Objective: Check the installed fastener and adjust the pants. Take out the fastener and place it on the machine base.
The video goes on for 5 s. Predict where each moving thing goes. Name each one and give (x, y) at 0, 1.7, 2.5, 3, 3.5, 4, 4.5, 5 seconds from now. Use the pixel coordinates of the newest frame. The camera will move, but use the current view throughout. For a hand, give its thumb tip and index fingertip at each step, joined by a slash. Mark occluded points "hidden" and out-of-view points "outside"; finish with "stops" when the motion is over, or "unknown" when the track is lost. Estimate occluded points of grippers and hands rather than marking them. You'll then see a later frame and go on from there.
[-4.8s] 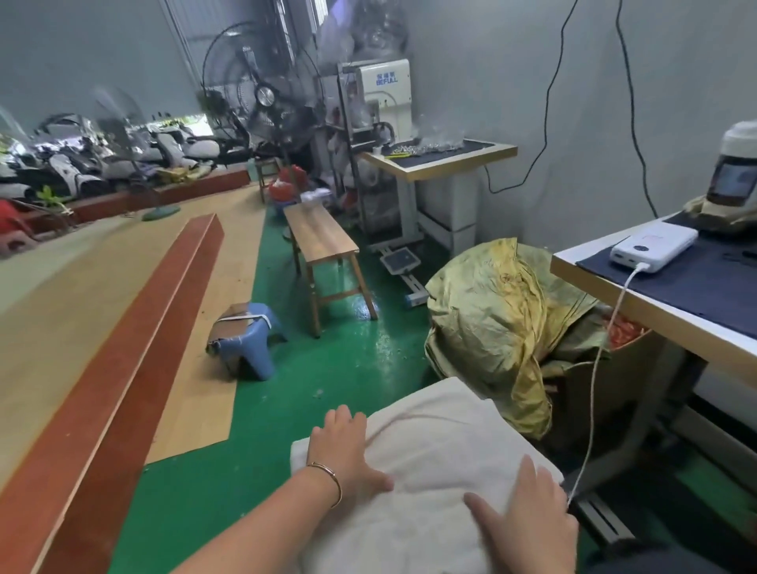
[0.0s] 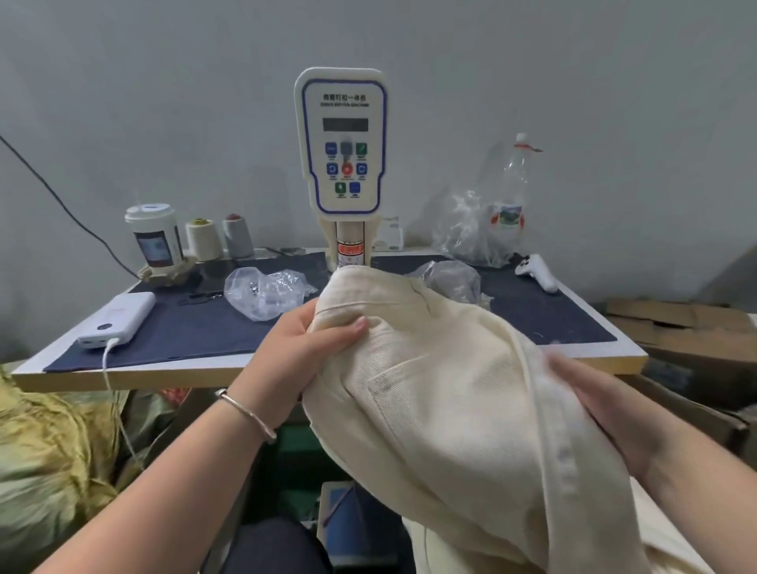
cream pants: (473, 420) (614, 307) (488, 359) (429, 383) (320, 405) (291, 409) (313, 401) (312, 405)
left hand: (372, 327)/(374, 308) (498, 208)/(517, 218) unknown
right hand: (527, 357)/(470, 371) outside unknown

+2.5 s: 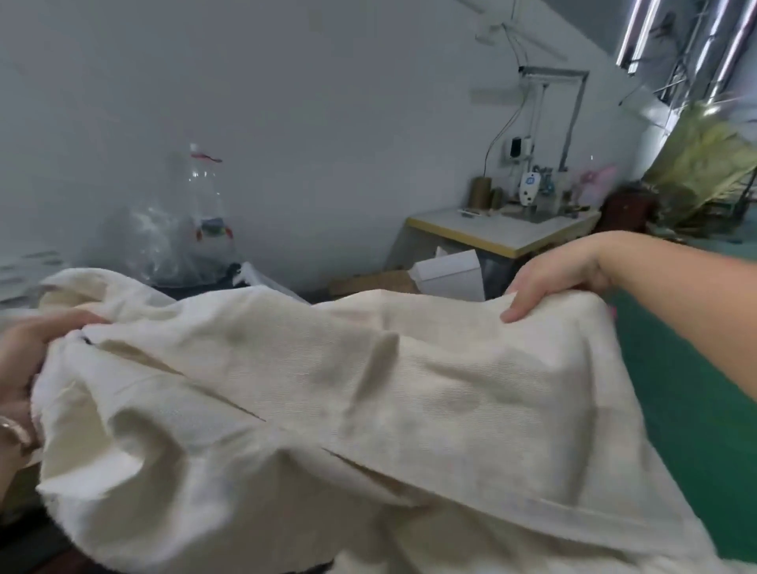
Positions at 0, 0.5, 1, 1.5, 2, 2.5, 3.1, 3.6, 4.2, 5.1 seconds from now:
cream pants: (94, 415) (24, 481) outside outside outside outside outside outside outside outside

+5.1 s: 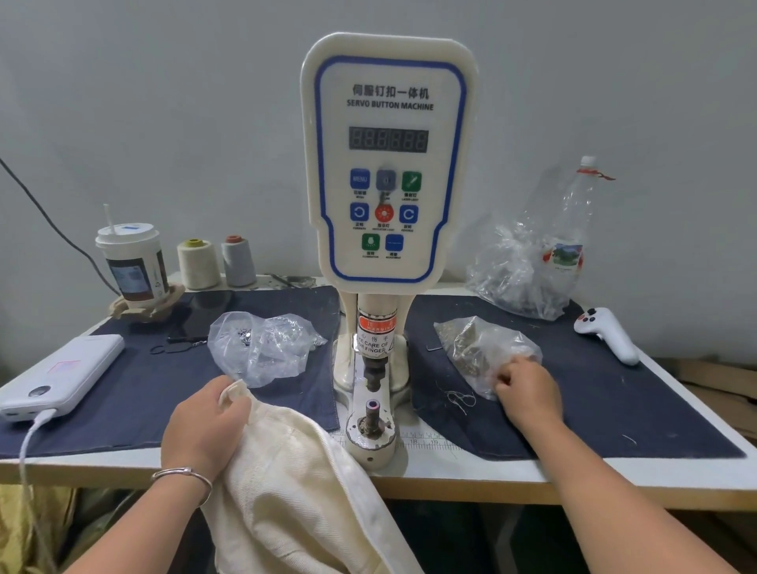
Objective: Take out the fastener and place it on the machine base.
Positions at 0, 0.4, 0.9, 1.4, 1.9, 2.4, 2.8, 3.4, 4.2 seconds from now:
cream pants: (296, 497) (299, 498) (300, 502) (311, 512) (318, 529) (315, 531) (314, 530) (301, 518) (252, 496)
small metal rivet cap: hidden hidden hidden (490, 374) (381, 388) (380, 390) (377, 392) hidden hidden
right hand: (500, 376)/(493, 380) (502, 378)/(493, 384) (507, 382)/(498, 389) (493, 375)/(489, 380) (373, 394)/(368, 402) (373, 396)/(367, 400) (383, 398)/(370, 391) (295, 405)/(282, 402) (260, 330)/(260, 328)

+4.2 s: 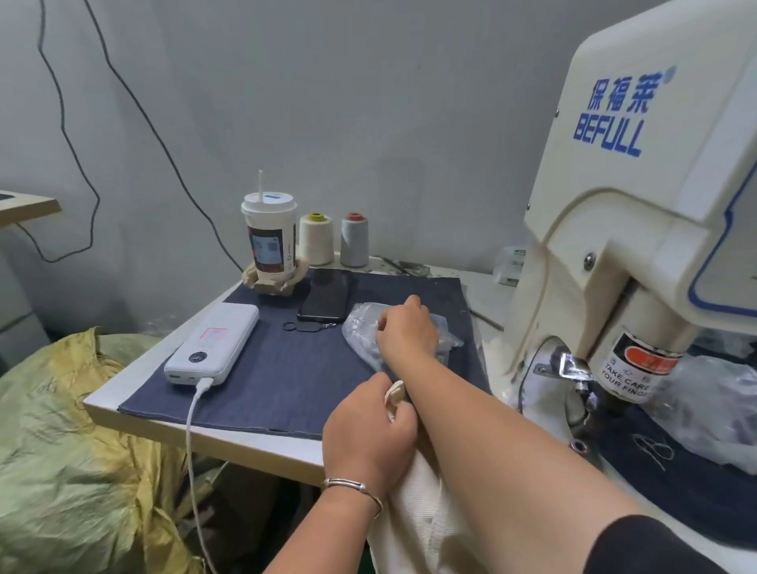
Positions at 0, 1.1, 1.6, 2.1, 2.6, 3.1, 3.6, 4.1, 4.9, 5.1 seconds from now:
cream pants: (420, 521) (421, 519) outside (472, 550) (465, 546) (467, 549) (471, 545) (469, 546) (469, 550) (477, 556)
small metal rivet tack: hidden hidden (388, 346) (722, 485) (681, 473) (692, 470) (704, 455) (597, 444) (601, 447) (604, 459)
left hand: (397, 392)/(387, 413) (398, 393)/(391, 411) (382, 388)/(388, 412) (396, 393)/(386, 414) (398, 395)/(398, 410) (398, 400)/(388, 418) (394, 394)/(389, 416) stops
right hand: (393, 320)/(389, 317) (395, 320)/(393, 313) (396, 349)/(390, 355) (707, 504)/(716, 500) (684, 478)/(670, 476) (682, 473)/(677, 465) (683, 447)/(686, 453) (582, 438)/(588, 443) (576, 437)/(595, 442) (607, 442)/(604, 447)

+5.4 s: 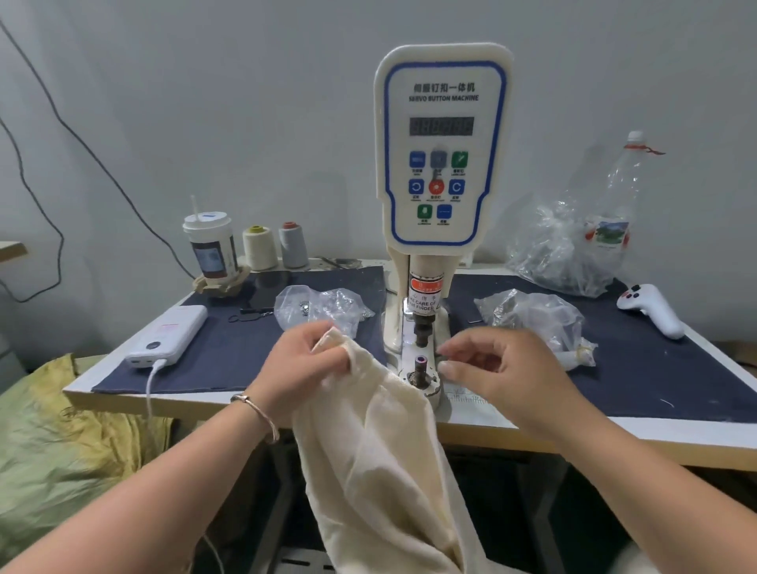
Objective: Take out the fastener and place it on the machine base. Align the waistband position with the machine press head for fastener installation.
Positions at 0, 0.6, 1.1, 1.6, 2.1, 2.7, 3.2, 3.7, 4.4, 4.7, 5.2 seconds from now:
cream pants: (378, 467) (565, 496) (510, 559) (551, 497) (483, 483) (463, 437) (467, 434) (455, 437) (455, 447) (457, 446) (449, 445)
left hand: (352, 358)/(337, 361) (451, 497)/(453, 442) (545, 369)/(548, 378) (435, 490)/(458, 458) (410, 442)/(421, 442) (375, 339)/(381, 365) (385, 331)/(363, 359) (391, 338)/(369, 369) (393, 347)/(372, 376) (396, 349)/(371, 378) (390, 352)/(372, 377)
right hand: (433, 366)/(434, 348) (590, 280)/(562, 294) (533, 511)/(454, 337) (564, 361)/(529, 369) (517, 421)/(488, 396) (468, 338)/(462, 348) (471, 321)/(469, 337) (477, 334)/(485, 352) (493, 352)/(500, 348) stops

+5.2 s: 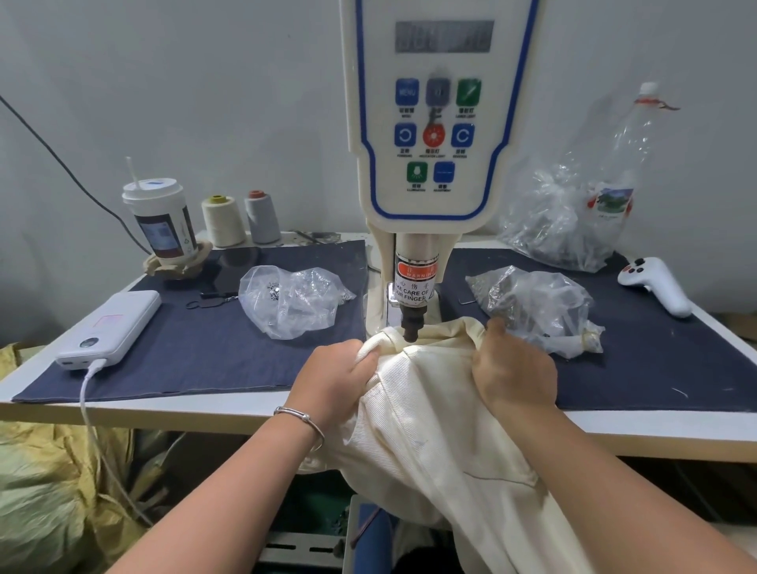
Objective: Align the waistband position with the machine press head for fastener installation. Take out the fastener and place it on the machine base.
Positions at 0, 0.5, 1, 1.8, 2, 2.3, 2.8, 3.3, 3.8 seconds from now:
cream pants: (444, 447) (444, 447) (442, 444) (445, 478) (428, 486) (437, 505) (445, 562) (389, 499) (389, 474)
small metal rivet cap: hidden hidden (409, 353) (404, 374) (389, 411) (375, 499) (347, 508) (324, 515) (303, 521)
left hand: (374, 344)/(355, 374) (372, 346)/(354, 373) (368, 345)/(351, 372) (394, 403)/(382, 417) (374, 413)/(371, 419) (336, 482)/(365, 472) (403, 512)/(426, 471) (347, 381)/(315, 403) (346, 372)/(305, 380)
right hand: (493, 337)/(493, 334) (491, 341)/(494, 337) (489, 342)/(494, 334) (460, 363)/(442, 365) (469, 419)/(454, 429) (478, 434)/(440, 421) (488, 344)/(504, 346) (562, 333)/(539, 344) (528, 321)/(533, 332)

